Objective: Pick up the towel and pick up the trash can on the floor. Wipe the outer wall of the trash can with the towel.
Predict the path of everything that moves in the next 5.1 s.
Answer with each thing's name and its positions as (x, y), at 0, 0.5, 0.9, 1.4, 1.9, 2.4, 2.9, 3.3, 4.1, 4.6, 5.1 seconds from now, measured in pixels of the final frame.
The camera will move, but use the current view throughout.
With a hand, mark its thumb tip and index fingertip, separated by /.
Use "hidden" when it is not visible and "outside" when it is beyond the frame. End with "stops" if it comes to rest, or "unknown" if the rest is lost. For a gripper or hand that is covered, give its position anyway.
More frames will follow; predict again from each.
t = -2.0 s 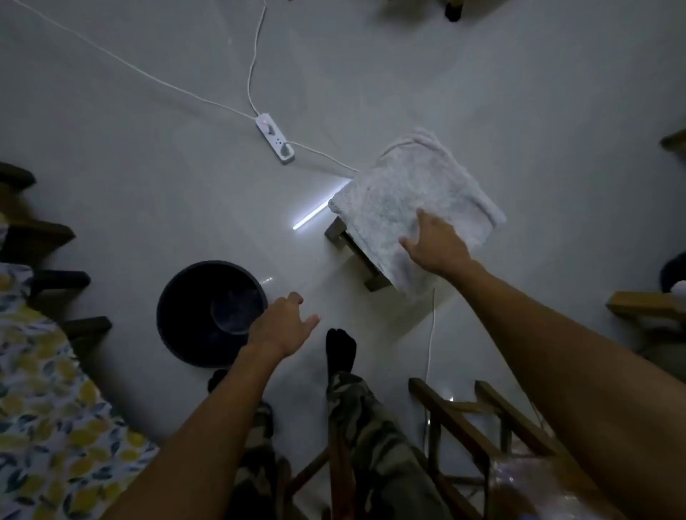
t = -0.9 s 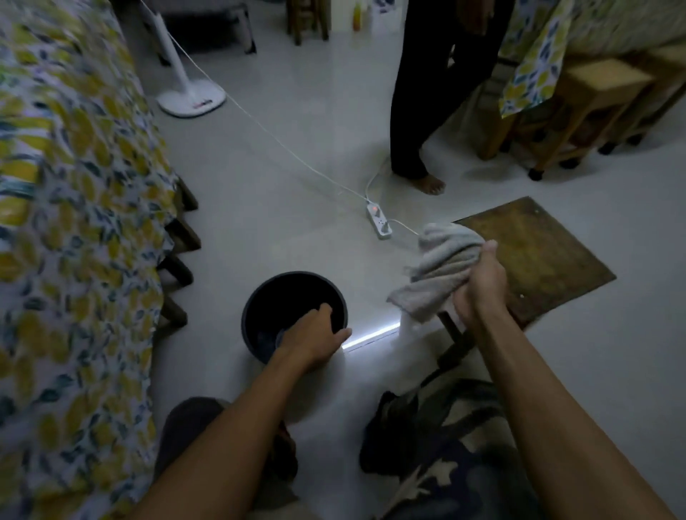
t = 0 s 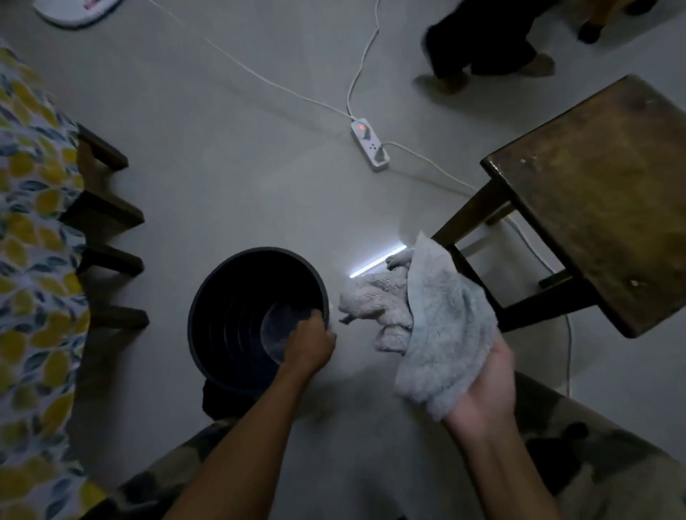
light gray towel: (431, 322) (428, 336) (378, 330) (280, 327) (303, 308) (292, 306) (294, 315) (310, 313) (301, 305) (342, 314) (333, 294)
black plastic trash can: (258, 321) (291, 322) (291, 329) (292, 338) (285, 339) (285, 335) (290, 337) (288, 336) (299, 345) (292, 340) (287, 312)
left hand: (333, 325)/(322, 324) (249, 330)/(261, 324) (272, 336)/(225, 318) (277, 341)/(251, 305) (284, 352)/(240, 301) (285, 353)/(238, 299) (286, 353)/(252, 301) (284, 345)/(246, 291) (293, 353)/(259, 296) (297, 342)/(257, 281) (288, 312)/(233, 262)
right hand: (453, 308)/(403, 292) (437, 301)/(396, 295) (384, 310)/(373, 296) (259, 343)/(257, 311) (290, 334)/(291, 305) (284, 347)/(279, 318) (281, 347)/(272, 322) (289, 304)/(291, 290) (277, 316)/(270, 302) (338, 263)/(337, 265) (345, 250)/(344, 250)

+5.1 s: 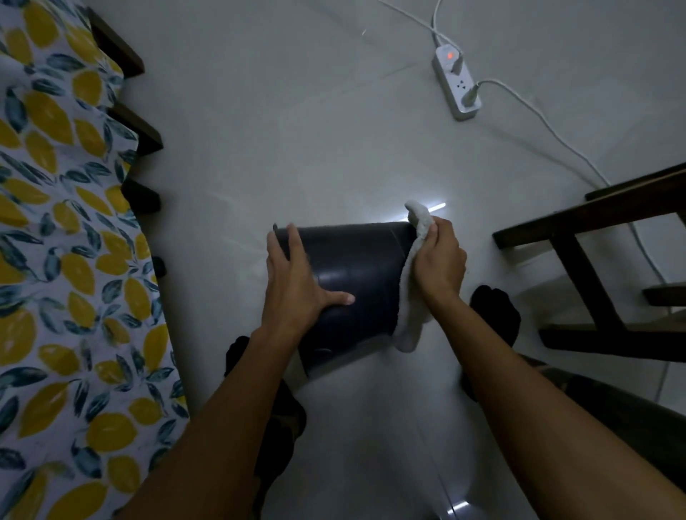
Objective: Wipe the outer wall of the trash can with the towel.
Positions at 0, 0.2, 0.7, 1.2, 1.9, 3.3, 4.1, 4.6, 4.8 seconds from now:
light gray towel: (412, 279) (417, 272) (448, 308) (404, 361) (404, 337) (378, 342) (369, 326) stops
black plastic trash can: (345, 292) (345, 283) (366, 367) (381, 386) (347, 377) (353, 363) stops
left hand: (356, 297)/(288, 220) (352, 310)/(298, 231) (364, 350)/(286, 292) (400, 425)/(329, 332) (372, 410)/(295, 328) (369, 405)/(302, 334) (368, 396)/(298, 318) (369, 396)/(300, 317) (371, 399)/(306, 317)
right hand: (439, 223)/(429, 221) (443, 232)/(437, 226) (470, 283)/(461, 263) (354, 372)/(345, 339) (340, 303)/(341, 287) (336, 352)/(332, 326) (361, 361)/(357, 336) (353, 351)/(350, 333) (340, 354)/(336, 337)

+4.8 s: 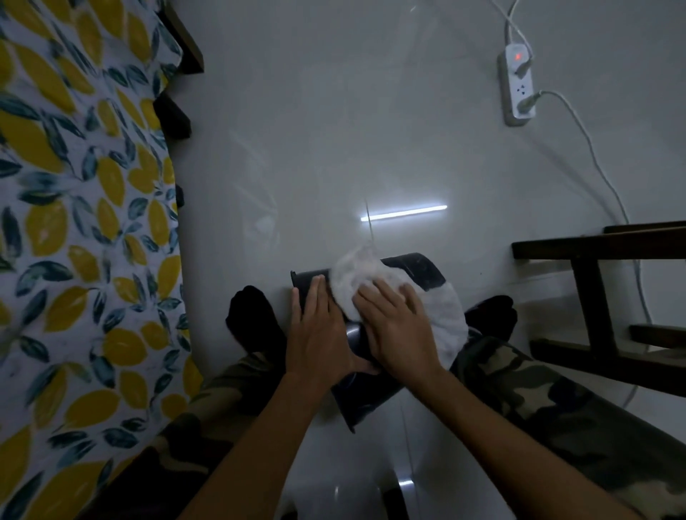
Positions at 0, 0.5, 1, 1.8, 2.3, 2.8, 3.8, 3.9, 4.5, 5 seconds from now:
light gray towel: (399, 306) (436, 286) (434, 319) (459, 293) (466, 331) (443, 312) (393, 284) (403, 283) (389, 288) (432, 269)
black plastic trash can: (371, 332) (369, 334) (367, 334) (382, 262) (381, 316) (375, 290) stops
left hand: (388, 368)/(336, 279) (391, 368)/(331, 277) (393, 365)/(333, 274) (359, 344)/(360, 279) (398, 345)/(357, 263) (388, 335)/(352, 238) (374, 337)/(339, 245) (373, 335)/(339, 240) (384, 319)/(347, 243) (379, 336)/(349, 235)
right hand: (364, 321)/(360, 305) (425, 294)/(430, 269) (408, 253)/(406, 256) (502, 270)/(480, 276) (500, 323)/(477, 331) (476, 286)/(456, 289) (369, 239)/(377, 220) (378, 226)/(386, 214) (361, 289)/(366, 258) (416, 251)/(427, 230)

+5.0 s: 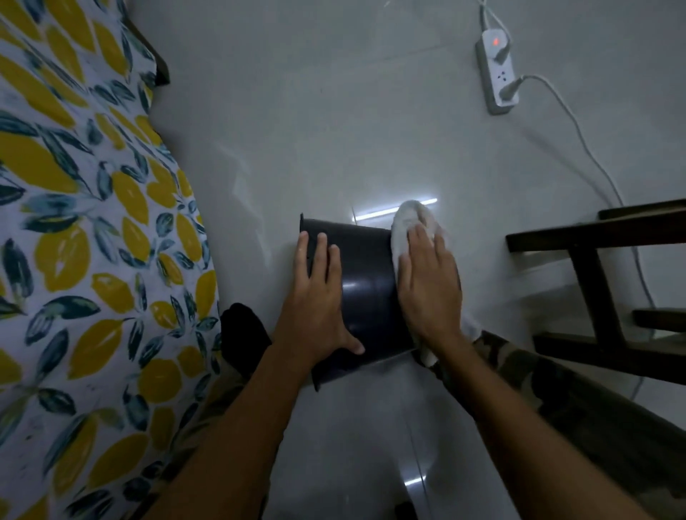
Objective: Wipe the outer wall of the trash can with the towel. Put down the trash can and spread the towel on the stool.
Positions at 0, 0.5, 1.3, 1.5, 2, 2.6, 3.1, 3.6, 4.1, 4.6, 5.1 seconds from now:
light gray towel: (424, 273) (411, 287) (438, 292) (440, 314) (438, 276) (452, 293) (449, 271) (658, 322) hidden hidden hidden
black plastic trash can: (367, 297) (372, 295) (362, 291) (366, 277) (317, 209) (335, 239) stops
left hand: (373, 351)/(333, 245) (372, 344)/(332, 240) (369, 347)/(334, 238) (360, 321)/(330, 229) (391, 278)/(415, 259) (416, 331)/(413, 324) (467, 325)/(444, 259) outside unknown
right hand: (405, 257)/(416, 232) (381, 219)/(378, 212) (444, 244)/(440, 242) (456, 263)/(454, 264) (481, 235)/(457, 244) (477, 254)/(470, 247) (479, 214)/(458, 222) outside unknown

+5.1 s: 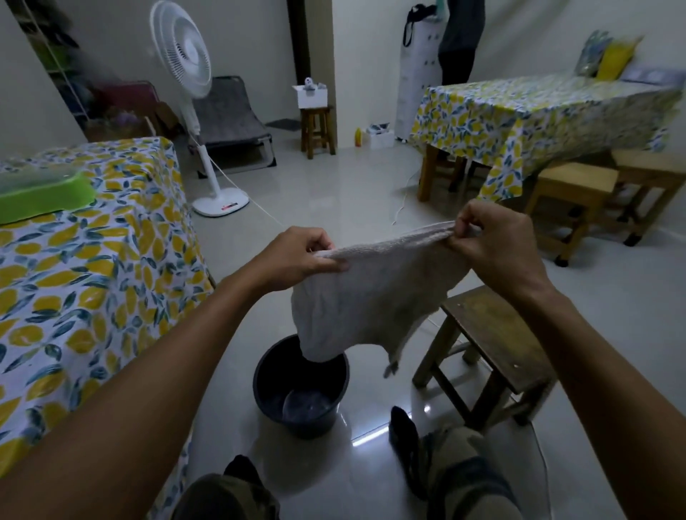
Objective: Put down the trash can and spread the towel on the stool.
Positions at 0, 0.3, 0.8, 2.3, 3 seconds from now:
light gray towel: (375, 292) (445, 295) (503, 335) (514, 331) (513, 332)
left hand: (347, 266)/(334, 260) (392, 266)/(392, 259) (432, 290)/(428, 279) (525, 303)/(522, 288) (522, 323)/(515, 304)
right hand: (446, 237)/(455, 233) (520, 261)/(527, 256) (572, 335)/(581, 332) (561, 326)/(574, 314) (531, 328)/(549, 317)

